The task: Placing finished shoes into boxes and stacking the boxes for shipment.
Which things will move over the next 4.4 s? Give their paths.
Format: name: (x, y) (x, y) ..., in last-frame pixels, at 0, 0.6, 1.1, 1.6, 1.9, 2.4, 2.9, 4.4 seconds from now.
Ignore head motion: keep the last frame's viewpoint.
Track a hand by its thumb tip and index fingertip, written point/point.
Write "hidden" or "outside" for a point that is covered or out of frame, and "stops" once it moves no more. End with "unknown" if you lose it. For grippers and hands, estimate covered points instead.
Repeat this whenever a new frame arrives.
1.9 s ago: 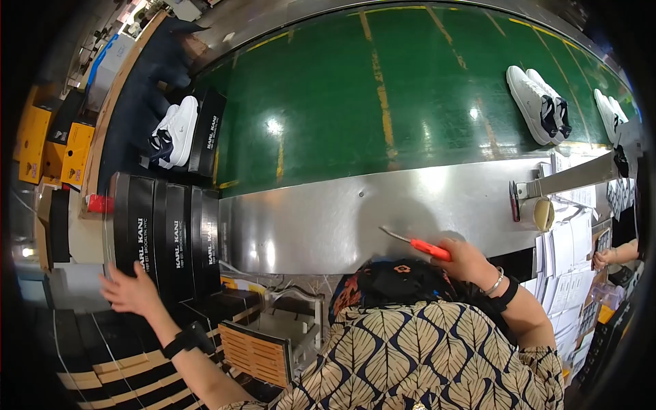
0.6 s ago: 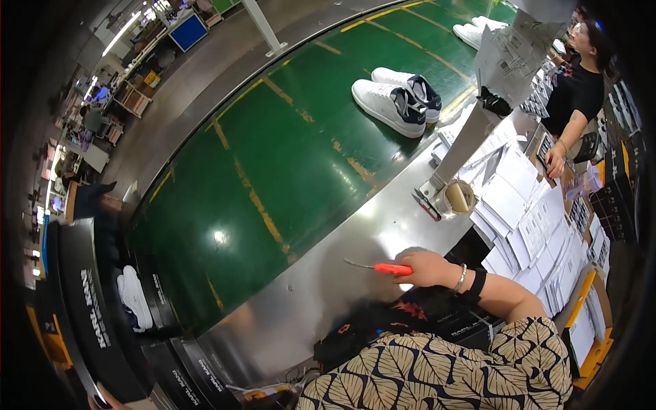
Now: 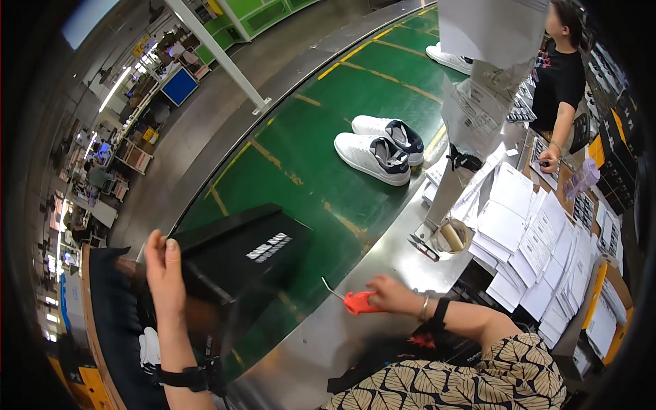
black Karl Kani shoe box: (232, 269) (260, 252) (241, 285) (249, 295) (246, 298) (240, 302) (239, 307) (235, 249)
pair of white and navy sneakers: (381, 149) (381, 149) (381, 149) (381, 149) (381, 149) (381, 149) (381, 149) (352, 178)
black and white barcode label: hidden (399, 166) (289, 248) (296, 263) (297, 270) (288, 280) (283, 290) (280, 272)
left hand: (172, 246)/(160, 234) (245, 235)/(223, 220) (280, 273)/(269, 266) (281, 285)/(271, 290) (279, 291)/(265, 298) (276, 297)/(261, 305) (260, 296)/(232, 275) (241, 315)/(232, 304)
right hand: (372, 294)/(369, 281) (401, 156)/(395, 161) (321, 302)/(293, 238) (293, 259)/(286, 232) (292, 262)/(288, 242) (286, 274)/(272, 250) (286, 300)/(268, 259) (384, 196)/(376, 192)

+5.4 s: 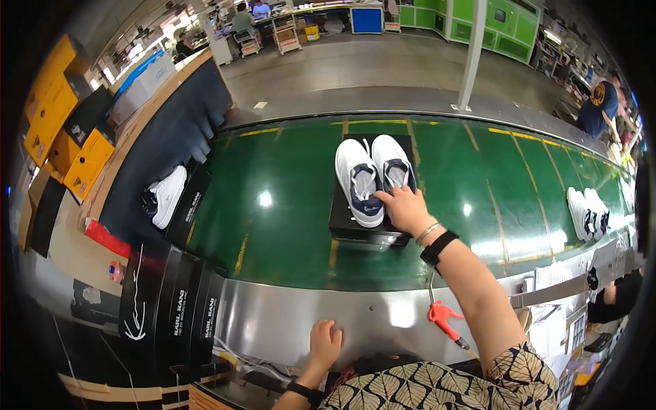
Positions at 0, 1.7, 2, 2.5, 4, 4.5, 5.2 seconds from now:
red air blow gun: (443, 318) (389, 348) (387, 352) (402, 352) (441, 313) (441, 319) (435, 325)
pair of white and navy sneakers: (374, 177) (355, 190) stops
left hand: (338, 333)/(331, 323) (292, 303)/(299, 301) (280, 302)/(290, 296) (285, 313)/(289, 289) (362, 317)/(367, 315) (411, 352)/(391, 348) (395, 346)/(387, 339)
right hand: (396, 208)/(384, 195) (401, 362)/(390, 346) (396, 367)/(384, 348) (407, 374)/(392, 353) (437, 335)/(439, 313) (437, 334)/(439, 314) (433, 342)/(434, 323)

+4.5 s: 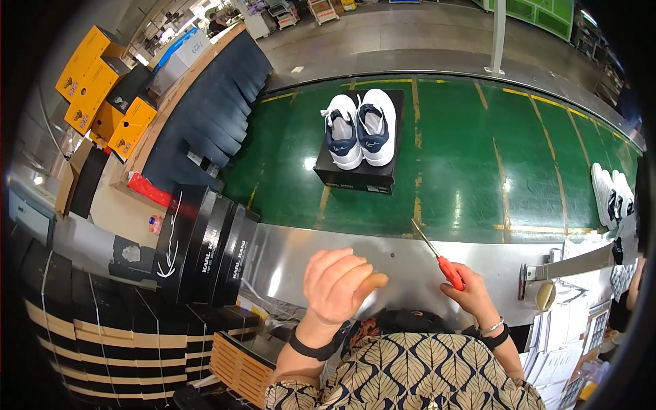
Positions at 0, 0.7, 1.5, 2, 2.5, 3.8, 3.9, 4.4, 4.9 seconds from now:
red air blow gun: (450, 273) (445, 282) (470, 250) (467, 254) (475, 261) stops
black Karl Kani shoe box: (190, 245) (190, 245) (190, 245) (190, 245) (190, 245) (202, 236) (205, 236) (221, 189) (357, 170)
left hand: (389, 277)/(366, 266) (373, 267)/(365, 258) (358, 267)/(348, 259) (400, 263)/(397, 250) (308, 237)/(297, 223) (203, 292)/(182, 278) (198, 289)/(177, 279) (168, 255)/(138, 253) (255, 175)/(222, 139)
right hand: (443, 288)/(448, 267) (440, 299)/(445, 278) (464, 266)/(480, 257) (453, 265)/(456, 257) (452, 288)/(453, 280) (456, 292)/(456, 287) (453, 291)/(451, 285) (468, 286)/(473, 276) (475, 296)/(486, 278)

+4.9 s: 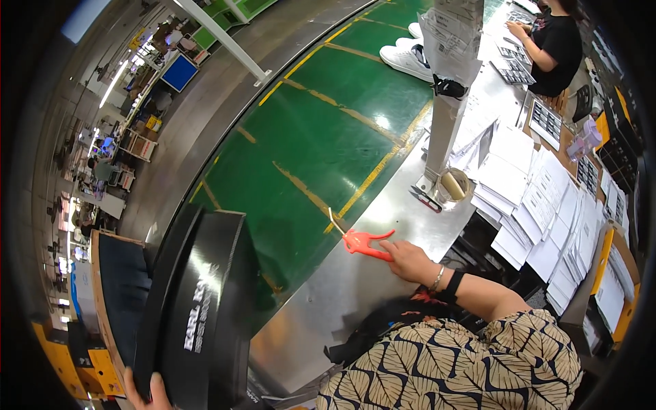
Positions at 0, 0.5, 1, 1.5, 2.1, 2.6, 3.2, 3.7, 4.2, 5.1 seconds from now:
red air blow gun: (361, 243) (428, 249) (444, 260) (404, 258) (382, 237) (376, 229) stops
black Karl Kani shoe box: (200, 305) (252, 245) (252, 219) (244, 220) (239, 229) (226, 232) (225, 205) (241, 191) (237, 196) (242, 235)
black and white barcode label: hidden hidden hidden hidden hidden (436, 73) (436, 73) (436, 73) (401, 67) (253, 184)
left hand: (151, 372)/(128, 366) (184, 212)/(167, 202) (241, 177)/(221, 173) (244, 182)/(222, 178) (232, 190)/(211, 187) (231, 203)/(210, 196) (219, 219)/(203, 210) (207, 225)/(196, 214) (210, 228)/(196, 215) (256, 199)/(251, 188)
right hand: (394, 262)/(386, 244) (450, 267)/(438, 236) (452, 275)/(456, 262) (413, 271)/(415, 257) (393, 255)/(397, 226) (380, 203)/(380, 186) (413, 83)/(415, 90) (461, 74)/(445, 77) (412, 68)/(401, 72) (308, 222)/(282, 174)

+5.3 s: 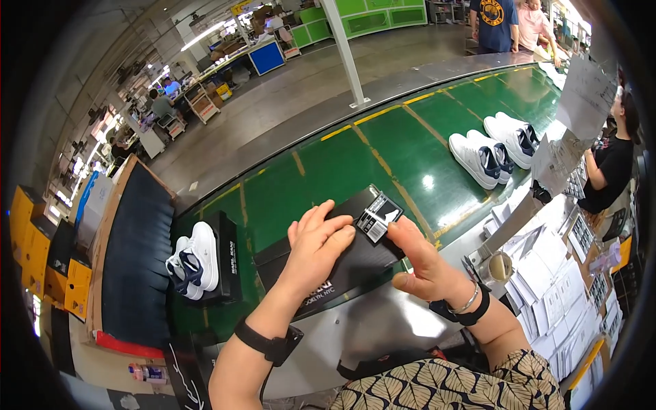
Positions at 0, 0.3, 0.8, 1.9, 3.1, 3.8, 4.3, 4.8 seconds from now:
black Karl Kani shoe box: (330, 256) (325, 267) (327, 269) (316, 274) (298, 286) (299, 278) (328, 217) (346, 228)
pair of white and navy sneakers: (481, 158) (481, 158) (481, 158) (481, 158) (481, 158) (481, 158) (481, 158) (465, 170)
black and white barcode label: (378, 217) (361, 238) (369, 260) (362, 272) (341, 290) (297, 292) (352, 241) hidden
left hand: (351, 237)/(345, 220) (355, 260)/(349, 255) (360, 275)/(342, 277) (353, 288)/(333, 290) (340, 309)/(321, 252) (275, 265)/(263, 244) (326, 239)/(317, 220) (354, 291)/(344, 253)
right hand: (392, 281)/(384, 222) (376, 301)/(369, 241) (390, 256)/(390, 216) (382, 267)/(379, 245) (346, 286)/(350, 248) (395, 268)/(392, 252) (450, 223)/(450, 214) (481, 192)/(479, 190)

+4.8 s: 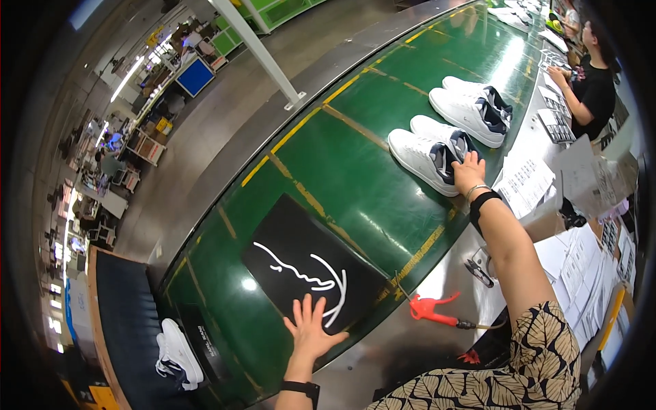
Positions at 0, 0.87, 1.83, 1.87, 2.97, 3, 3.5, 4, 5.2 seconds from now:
black Karl Kani shoe box: (313, 266) (300, 260) (280, 268) (280, 270) (276, 266) stops
black Karl Kani shoe box: outside outside outside outside outside outside outside (366, 347) (413, 232)
pair of white and navy sneakers: (432, 154) (308, 227) (251, 260) stops
left hand: (344, 337)/(318, 300) (334, 322)/(318, 294) (311, 313)/(295, 299) (309, 319)/(292, 305) outside outside outside (241, 365)/(213, 329) (385, 207)/(368, 183)
right hand: (457, 171)/(453, 168) (352, 231)/(340, 223) (411, 340)/(400, 331) (412, 338)/(401, 329) (420, 329)/(410, 322) (421, 328)/(410, 322) (423, 326)/(413, 319) (438, 259)/(434, 250) (484, 133)/(489, 136)

